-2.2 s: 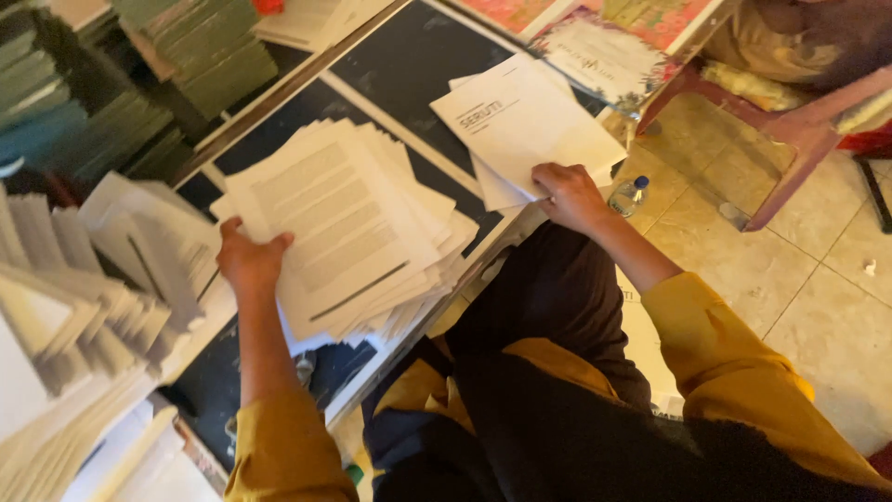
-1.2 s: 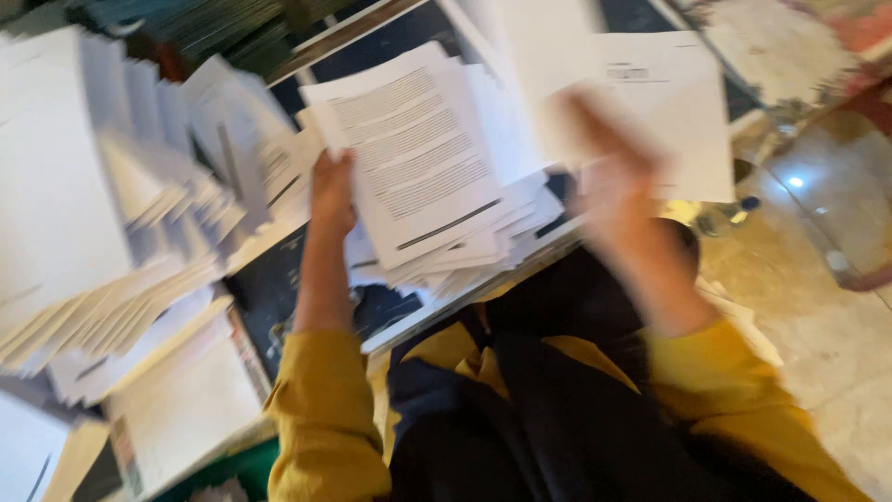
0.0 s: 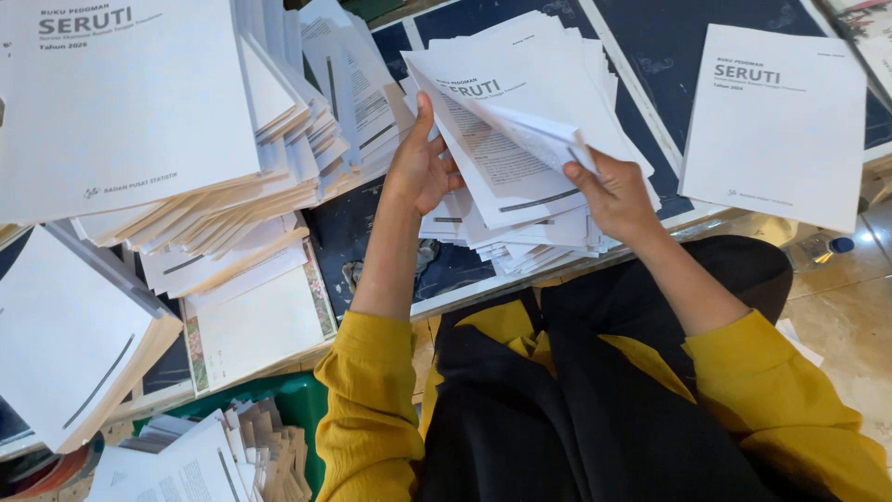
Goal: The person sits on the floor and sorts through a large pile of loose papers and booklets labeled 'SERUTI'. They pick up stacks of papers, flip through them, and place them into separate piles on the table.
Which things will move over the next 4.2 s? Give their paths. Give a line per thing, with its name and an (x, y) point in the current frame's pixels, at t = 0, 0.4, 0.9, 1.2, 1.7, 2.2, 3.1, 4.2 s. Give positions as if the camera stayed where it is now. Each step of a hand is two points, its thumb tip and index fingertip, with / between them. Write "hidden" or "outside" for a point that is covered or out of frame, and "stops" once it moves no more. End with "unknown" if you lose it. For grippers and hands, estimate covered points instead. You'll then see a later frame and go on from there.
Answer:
SERUTI booklet section with table pages: (499, 114) (519, 114) (578, 75) (673, 42) (725, 54) (723, 84) (737, 73) (758, 64)
bundle of printed text pages: (502, 156) (493, 133) stops
left hand: (427, 93)/(452, 102) (472, 112)/(444, 95) (561, 155)/(597, 99) (562, 158)/(547, 98) (564, 151)/(555, 95) (542, 154)/(548, 108) (570, 216)/(558, 159) (607, 200)/(567, 157)
right hand: (567, 164)/(559, 158) (583, 146)/(581, 165) (658, 110)/(612, 96) (735, 74)/(739, 51) (808, 101)/(814, 88) (793, 129)/(802, 116) (809, 132)/(816, 113) (826, 118)/(831, 101)

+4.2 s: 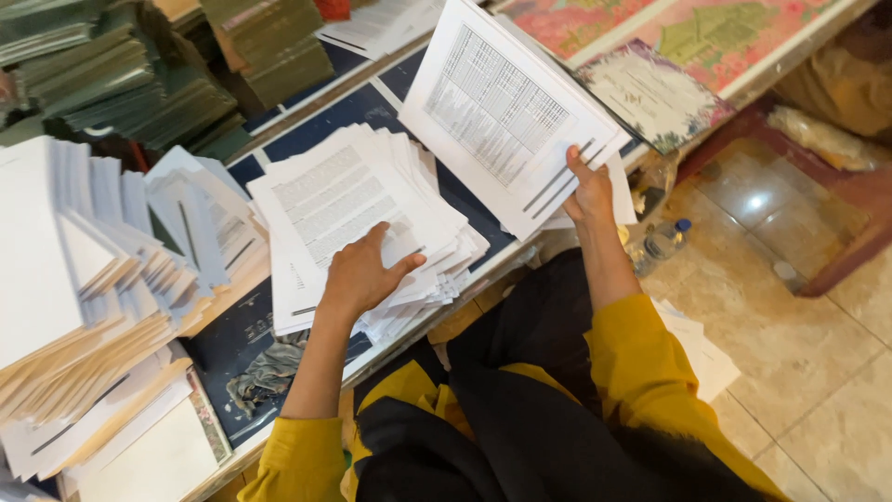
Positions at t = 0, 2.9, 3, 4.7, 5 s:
SERUTI booklet section with table pages: (511, 119) (560, 106) (560, 116) (432, 173) (432, 173)
thin white SERUTI cover section: (619, 195) (582, 122) (578, 130) hidden hidden
thick white SERUTI booklet: (31, 251) (31, 251) (31, 251) (31, 251) outside
bundle of printed text pages: (339, 220) (333, 200) (338, 196) (347, 210) (347, 210)
left hand: (418, 251)/(387, 225) (269, 220)/(266, 215) (265, 214)/(263, 214) outside outside
right hand: (571, 144)/(572, 131) (616, 165)/(607, 154) (614, 191)/(600, 147) unknown

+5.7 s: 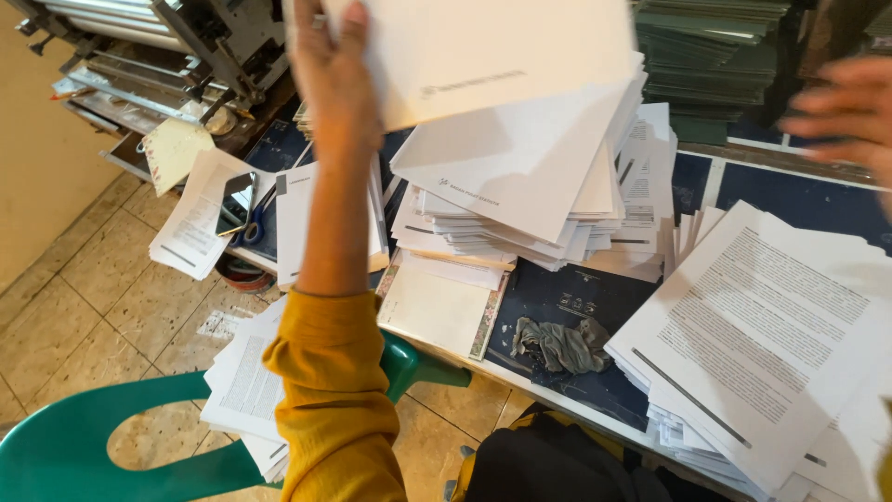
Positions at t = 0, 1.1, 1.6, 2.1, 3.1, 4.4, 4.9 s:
thick white SERUTI booklet: (488, 35) outside outside outside (508, 128) stops
left hand: (361, 10)/outside outside outside outside (702, 230)/(699, 171) outside outside
right hand: (858, 58)/(775, 54) outside outside outside outside outside outside

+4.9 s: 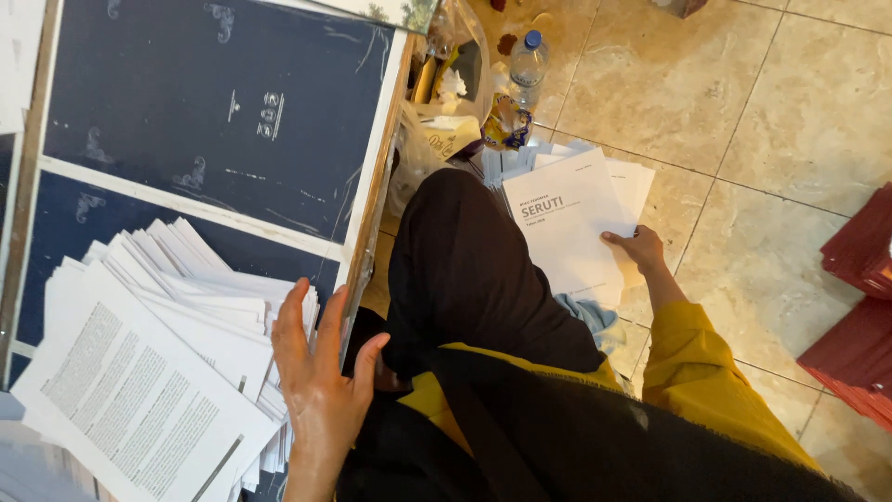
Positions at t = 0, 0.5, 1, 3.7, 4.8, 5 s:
stack of SERUTI cover sections: (571, 230) (578, 227) (533, 218) hidden (223, 180) (223, 180)
bundle of printed text pages: (128, 390) (128, 390) (128, 390) (128, 390) (129, 436) (186, 418)
left hand: (381, 331)/(341, 293) (397, 317)/(362, 281) (420, 300)/(390, 267) outside outside/(114, 490) (128, 494)/(155, 458)
right hand: (602, 232)/(624, 236) (604, 226)/(613, 223) (549, 250)/(574, 235) unknown

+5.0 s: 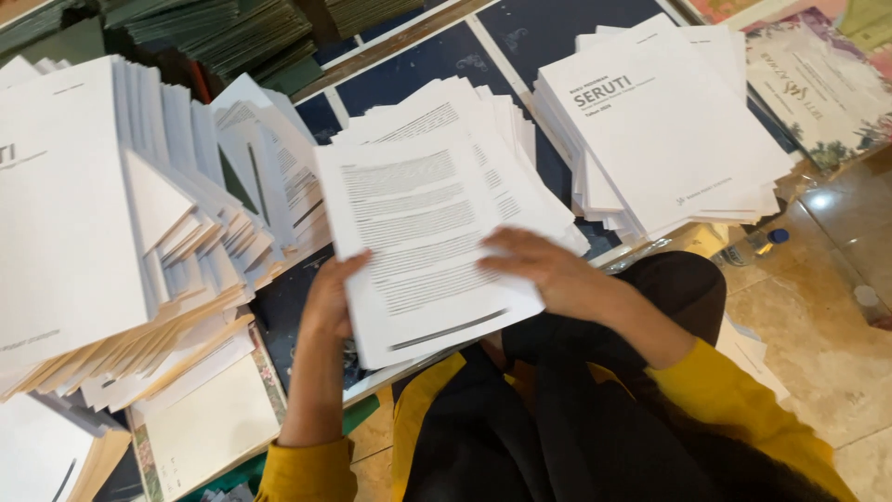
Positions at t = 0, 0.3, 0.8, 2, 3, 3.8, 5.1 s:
bundle of printed text pages: (425, 244) (441, 230) (436, 213) (464, 144) (71, 217) hidden hidden
white SERUTI booklet section: (652, 123) (653, 126) (523, 166) (443, 121) (16, 214) (37, 238) (37, 238)
bundle of printed text pages: hidden hidden hidden (443, 265) (443, 265) (438, 193) (389, 219)
white SERUTI booklet section: hidden hidden (657, 126) (657, 126) (657, 126) (657, 126) (477, 185)
left hand: (360, 252)/(372, 247) (391, 248)/(392, 233) (344, 223)/(384, 203) (372, 196)/(332, 156) outside (392, 239)/(358, 215) (387, 173)/(399, 173)
right hand: (507, 280)/(493, 258) (616, 197)/(646, 186) (536, 225)/(545, 243) (490, 163)/(501, 102) (166, 83)/(200, 88) (509, 212)/(505, 198) (515, 255)/(489, 246)

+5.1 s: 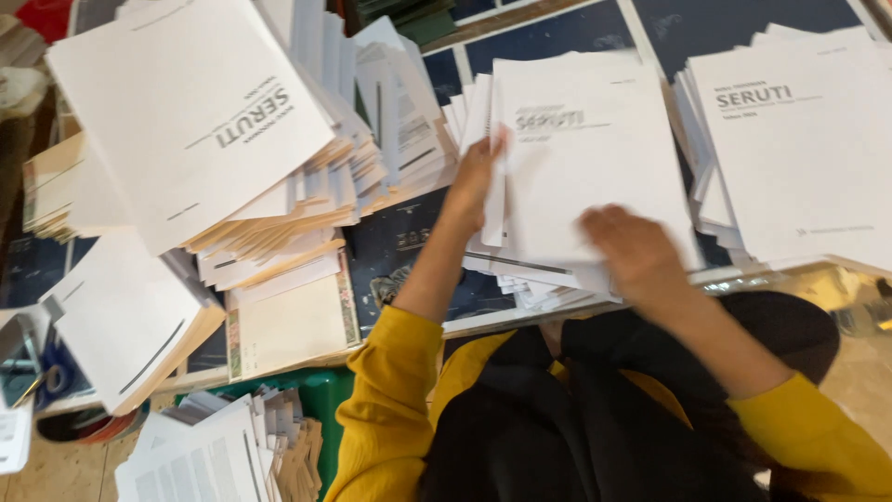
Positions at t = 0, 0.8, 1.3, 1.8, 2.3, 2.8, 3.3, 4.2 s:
bundle of printed text pages: (491, 174) (600, 106) (529, 113) (89, 148) hidden hidden hidden hidden
white SERUTI booklet section: (592, 156) (602, 88) (536, 87) (119, 118) (195, 106) stops
bundle of printed text pages: hidden (524, 237) (524, 237) (524, 237) (524, 237) (537, 179) (537, 177) (548, 182)
left hand: (502, 129)/(509, 134) (508, 169)/(483, 137) (372, 51)/(138, 82) (18, 117)/outside (125, 158)/(26, 114) (469, 191)/(451, 171) (456, 194)/(451, 180) (497, 193)/(488, 173)
right hand: (607, 239)/(582, 223) (666, 122)/(740, 31) (532, 36)/outside (216, 88)/(202, 14) (449, 102)/(452, 61) (621, 228)/(653, 195) (596, 251)/(636, 190) (725, 213)/(777, 195)

